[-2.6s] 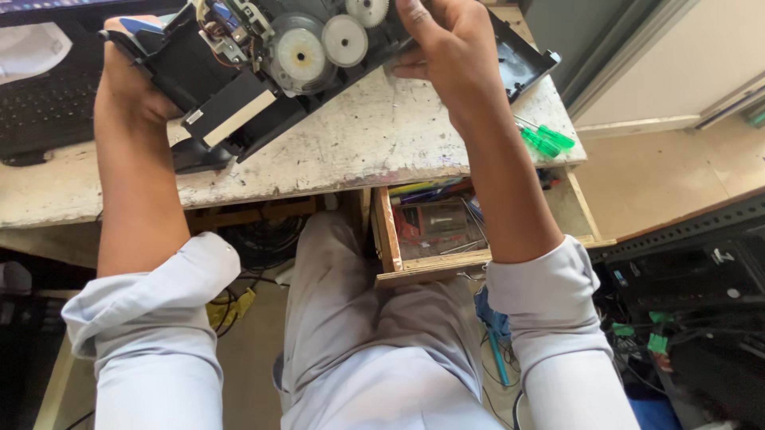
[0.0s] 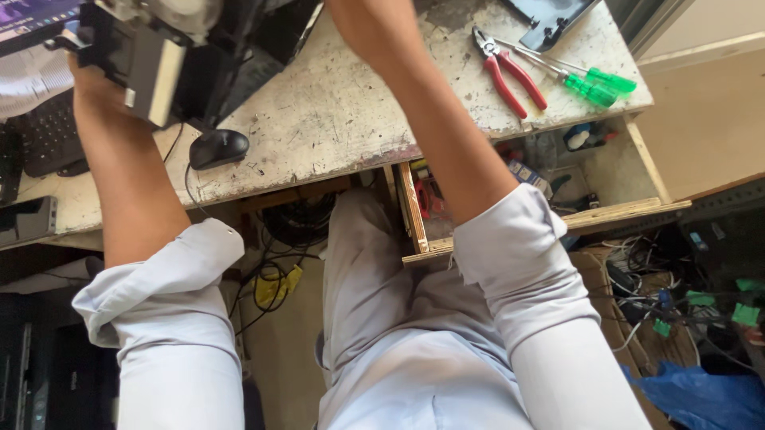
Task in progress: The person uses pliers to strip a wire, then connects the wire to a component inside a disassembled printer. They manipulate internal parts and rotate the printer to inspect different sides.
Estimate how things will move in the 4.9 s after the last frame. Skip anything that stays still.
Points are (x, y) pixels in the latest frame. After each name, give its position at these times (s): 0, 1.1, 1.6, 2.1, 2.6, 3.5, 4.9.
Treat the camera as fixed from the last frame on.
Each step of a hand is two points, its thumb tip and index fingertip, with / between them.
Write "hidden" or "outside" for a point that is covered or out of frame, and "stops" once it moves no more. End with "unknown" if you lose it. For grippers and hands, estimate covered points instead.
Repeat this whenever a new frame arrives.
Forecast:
disassembled black printer: (191, 42) (241, 17) (234, 6) outside outside outside outside
left hand: (78, 7)/(119, 6) outside outside outside outside outside unknown
right hand: outside/(321, 11) (300, 17)/outside (272, 49)/outside (255, 78)/outside outside outside outside

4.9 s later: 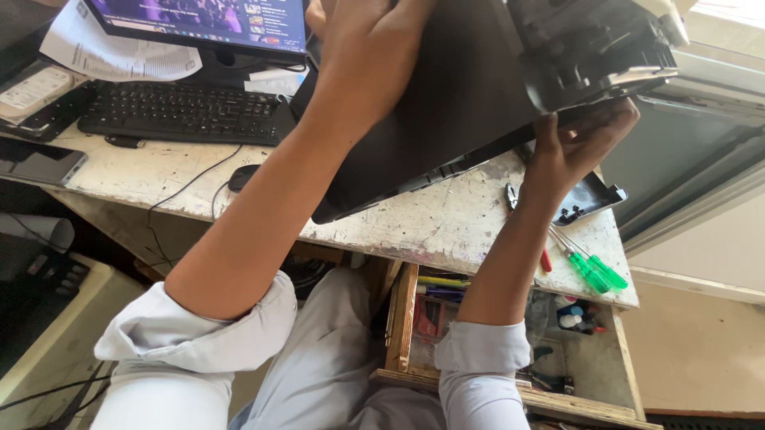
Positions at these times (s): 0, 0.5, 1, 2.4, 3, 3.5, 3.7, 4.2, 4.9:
disassembled black printer: (490, 78) (482, 86) (484, 81) (390, 101) (418, 109) (457, 120) (471, 129) (497, 124) (456, 107)
right hand: (541, 115)/(631, 102) (543, 110)/(641, 105) (542, 113)/(628, 96) (438, 150)/(458, 143) (477, 162)/(508, 143) (499, 186)/(526, 171) (493, 194)/(515, 184) (481, 187)/(500, 176) (534, 178)/(554, 165)

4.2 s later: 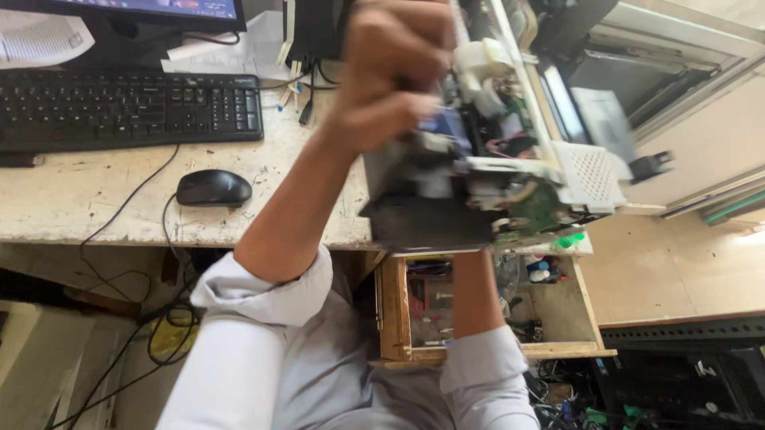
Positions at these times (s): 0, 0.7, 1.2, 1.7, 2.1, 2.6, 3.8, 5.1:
disassembled black printer: (502, 119) (449, 96) (448, 131) (452, 148) (452, 198) (423, 177) (426, 174) (507, 99)
left hand: (430, 108)/(409, 97) (247, 88)/(288, 78) (329, 80)/(340, 78) (368, 61)/(358, 73) (346, 164)/(339, 173) (352, 206)/(349, 214) (373, 197)/(333, 137) (391, 152)/(375, 117)
right hand: (466, 168)/(480, 153) (514, 154)/(528, 139) (526, 176)/(526, 166) (505, 213)/(542, 181) (575, 257)/(497, 239) (541, 259)/(498, 241) (550, 221)/(508, 214) (603, 154)/(586, 137)

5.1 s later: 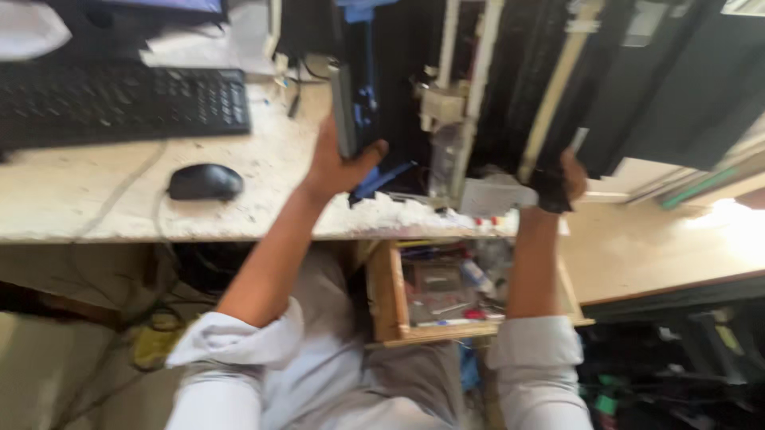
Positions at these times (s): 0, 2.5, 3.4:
disassembled black printer: (490, 90) (428, 171) (404, 154)
left hand: (381, 139)/(366, 103) (349, 137)/(346, 139) (338, 147)/(329, 126)
right hand: (575, 144)/(560, 127) (494, 171)/(474, 172) (489, 181)/(461, 206)

